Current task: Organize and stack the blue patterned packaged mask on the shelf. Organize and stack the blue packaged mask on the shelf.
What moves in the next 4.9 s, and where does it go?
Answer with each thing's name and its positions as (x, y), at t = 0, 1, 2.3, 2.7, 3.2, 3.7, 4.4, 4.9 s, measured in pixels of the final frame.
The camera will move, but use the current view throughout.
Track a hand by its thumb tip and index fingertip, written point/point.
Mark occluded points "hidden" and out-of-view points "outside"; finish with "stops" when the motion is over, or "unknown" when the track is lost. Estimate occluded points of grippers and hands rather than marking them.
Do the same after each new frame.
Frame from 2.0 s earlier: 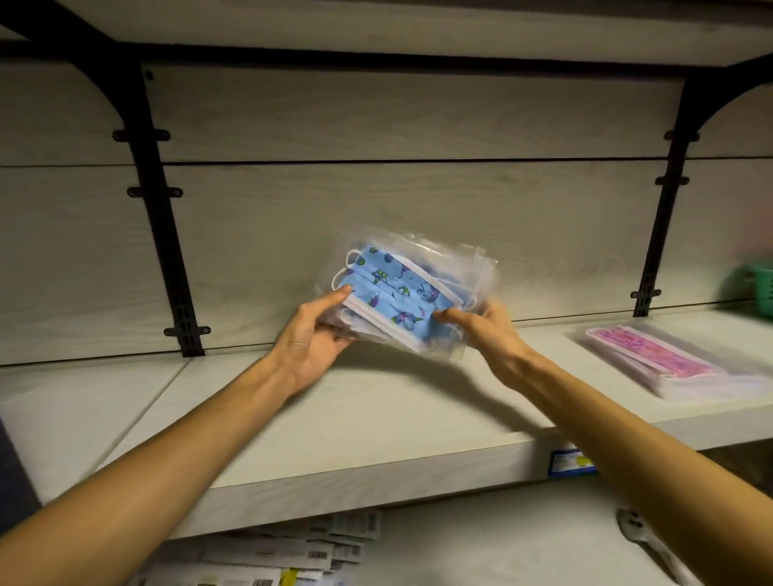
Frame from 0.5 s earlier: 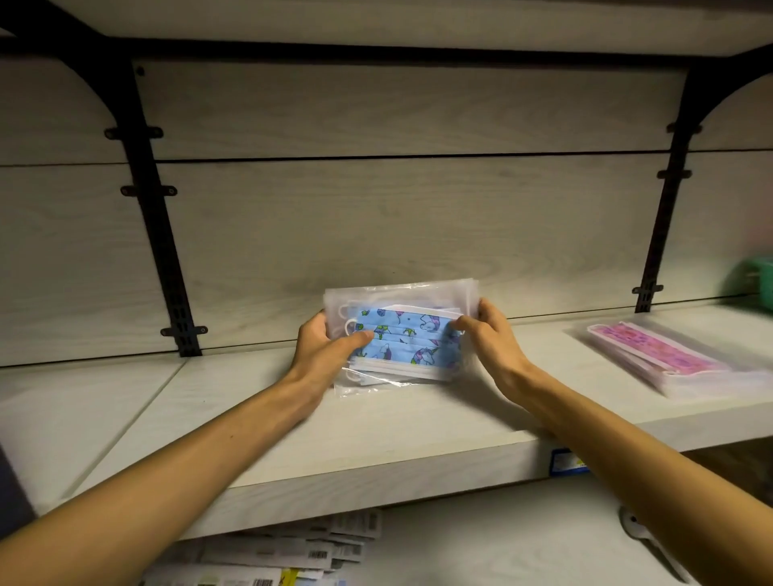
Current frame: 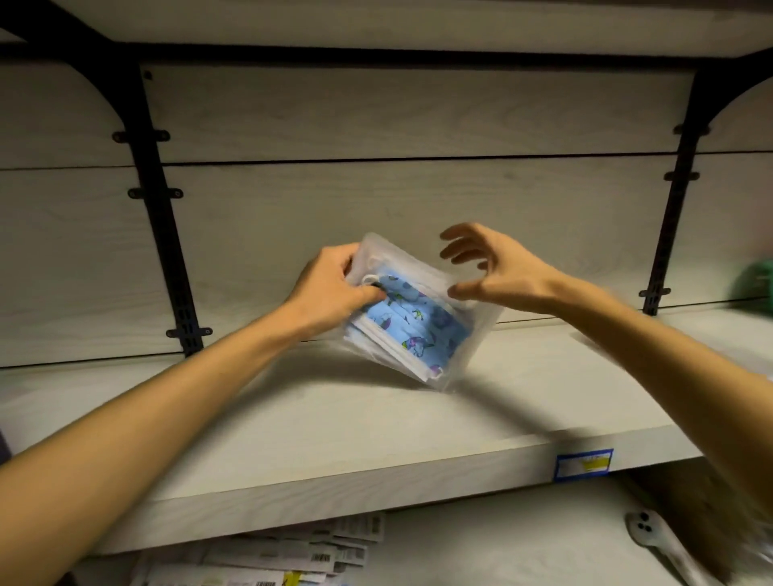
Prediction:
stack of blue colorful-patterned packaged masks: (417, 317) (433, 310) (538, 366) (594, 373) (603, 382) (571, 380) (540, 379) (541, 397)
left hand: (383, 294)/(375, 280) (418, 319)/(393, 302) (498, 342)/(475, 345) (534, 351)/(502, 354) (534, 375)/(497, 355) (523, 365)/(489, 345) (513, 370)/(485, 346) (470, 361)/(441, 331)
right hand: (450, 291)/(442, 243) (452, 336)/(451, 307) (555, 364)/(566, 358) (602, 362)/(609, 357) (606, 367)/(617, 369) (570, 343)/(560, 328) (525, 366)/(512, 346) (489, 355)/(482, 325)

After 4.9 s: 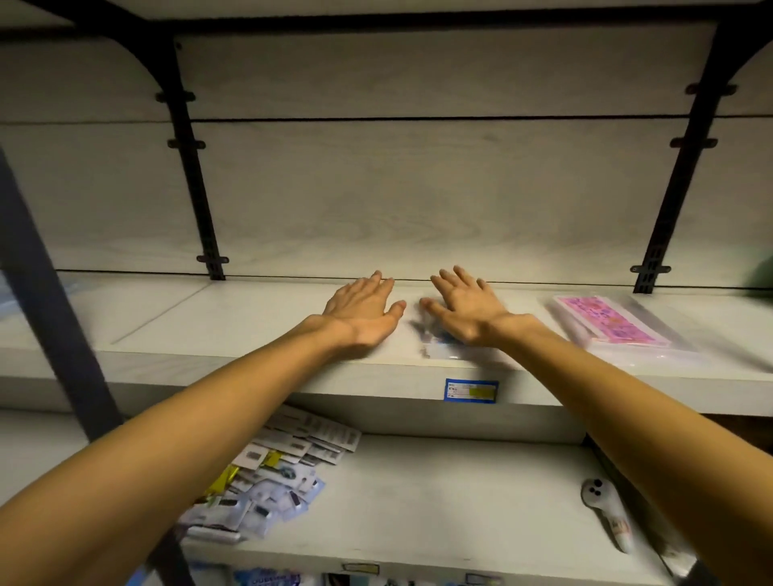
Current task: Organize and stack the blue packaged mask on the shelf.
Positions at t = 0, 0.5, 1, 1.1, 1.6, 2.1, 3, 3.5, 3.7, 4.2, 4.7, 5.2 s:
stack of blue line-print packaged masks: hidden outside outside outside outside (14, 302) (46, 266) (29, 265) (28, 267) (35, 270) (25, 279) (37, 272)
left hand: (401, 299)/(391, 274) (67, 336)/(76, 334) outside outside outside (16, 281)/(12, 287) (27, 251)/(47, 253) (17, 262)/(32, 248) (14, 256)/(27, 248) outside/(42, 246) (1, 250)/(36, 247) (3, 239)/(39, 243)
right hand: (424, 298)/(435, 275) (173, 350)/(196, 351) outside outside (5, 282)/(27, 293) (34, 281)/(47, 286) (71, 244)/(77, 239) (48, 242)/(60, 247) (58, 244)/(61, 249) (110, 234)/(113, 228) (51, 254)/(69, 259) (88, 243)/(88, 244)

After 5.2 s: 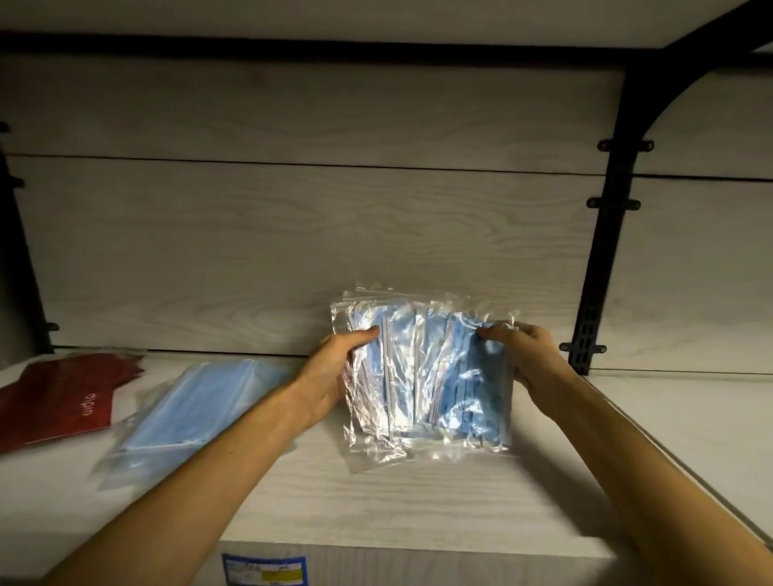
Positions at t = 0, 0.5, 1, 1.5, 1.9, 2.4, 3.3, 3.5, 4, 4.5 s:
stack of blue line-print packaged masks: (425, 377) (423, 373) (407, 366) (406, 369) (413, 378) (408, 386) (397, 367) (393, 345) (450, 351) (463, 378)
left hand: (387, 330)/(384, 329) (409, 347)/(401, 342) (395, 354)/(384, 335) (398, 361)/(392, 344) (410, 339)/(389, 334) (392, 372)/(384, 348) (405, 355)/(397, 338) (393, 335)/(382, 323) (399, 333)/(412, 329) (420, 385)/(400, 359)
right hand: (481, 332)/(476, 333) (519, 328)/(519, 324) (499, 310)/(540, 279) (445, 347)/(457, 278) (472, 337)/(476, 350) (503, 327)/(501, 334) (426, 377)/(425, 353) (432, 383)/(443, 346) (501, 366)/(496, 358) (515, 386)/(515, 375)

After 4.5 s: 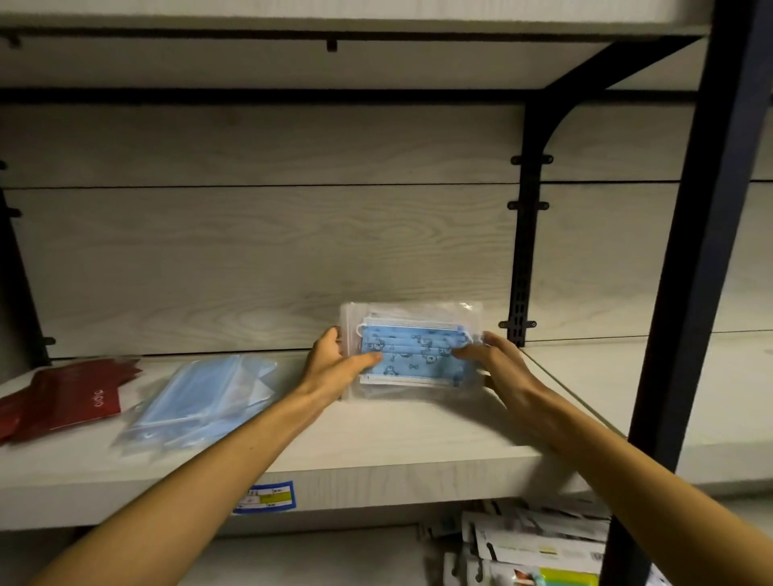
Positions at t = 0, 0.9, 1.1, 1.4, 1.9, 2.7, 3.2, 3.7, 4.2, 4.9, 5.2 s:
stack of blue line-print packaged masks: (413, 350) (414, 356) (414, 359) (419, 361) (431, 354) outside outside outside outside (746, 290) (750, 304)
left hand: (379, 359)/(363, 340) (371, 353)/(366, 342) (373, 353)/(366, 343) (380, 357)/(375, 345) (386, 349)/(375, 335) outside/(770, 400) outside/(747, 331) outside/(754, 298) outside/(758, 287) (742, 274)/(718, 270) (726, 289)/(713, 285)
right hand: (452, 352)/(454, 345) (453, 355)/(461, 339) (456, 346)/(472, 312) (463, 369)/(466, 360) (490, 358)/(489, 338) outside outside outside outside outside outside

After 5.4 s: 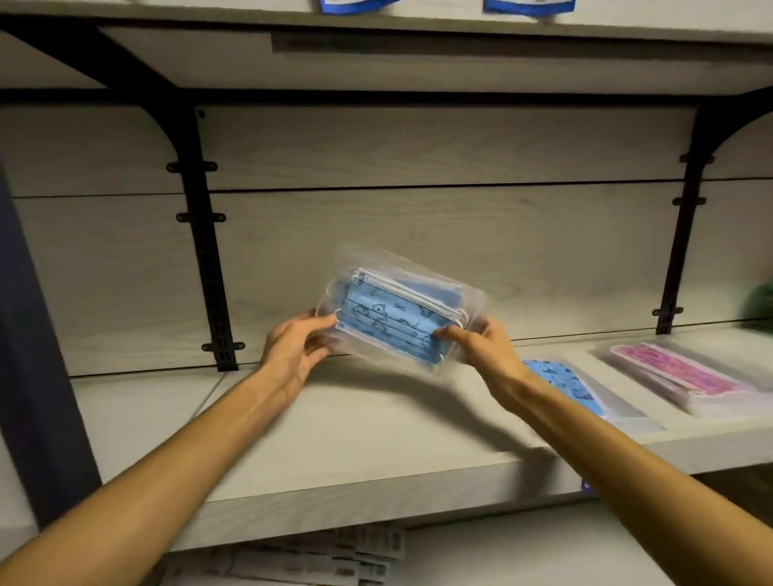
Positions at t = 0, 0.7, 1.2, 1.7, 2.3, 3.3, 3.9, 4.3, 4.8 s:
stack of blue line-print packaged masks: (399, 314) (379, 358) (383, 359) (374, 344) (398, 344) (378, 413) stops
left hand: (335, 320)/(334, 313) (346, 346)/(336, 343) (358, 361)/(346, 345) (342, 335)/(340, 324) (359, 333)/(364, 352) (346, 406)/(327, 430) (370, 393)/(359, 372) (365, 384)/(357, 365) (372, 400)/(365, 381)
right hand: (437, 336)/(434, 332) (425, 354)/(425, 336) (426, 358)/(425, 344) (413, 317)/(412, 263) (422, 351)/(421, 357) (408, 398)/(430, 410) (384, 391)/(390, 374) (389, 385)/(389, 365) (388, 393)/(384, 373)

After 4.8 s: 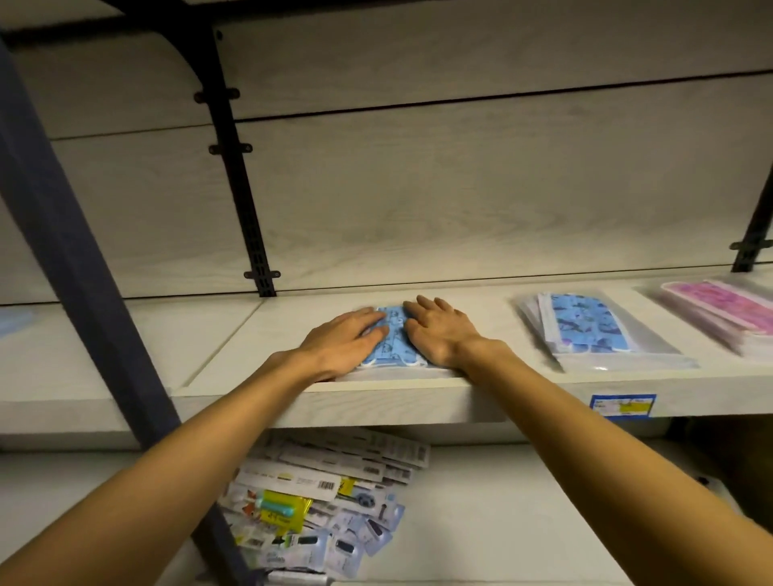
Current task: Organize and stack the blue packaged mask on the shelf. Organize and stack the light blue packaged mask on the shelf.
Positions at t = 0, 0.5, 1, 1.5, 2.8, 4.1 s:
stack of blue line-print packaged masks: (393, 341) (368, 333) (368, 333) (368, 333) hidden hidden
stack of plain light blue packaged masks: (12, 321) (12, 321) (12, 321) (12, 321) (38, 324) (91, 331)
left hand: (388, 324)/(385, 308) (270, 339)/(273, 295) outside outside outside outside/(6, 301)
right hand: (406, 320)/(406, 302) (340, 332)/(341, 295) outside outside outside/(15, 289) (99, 294)/(100, 289)

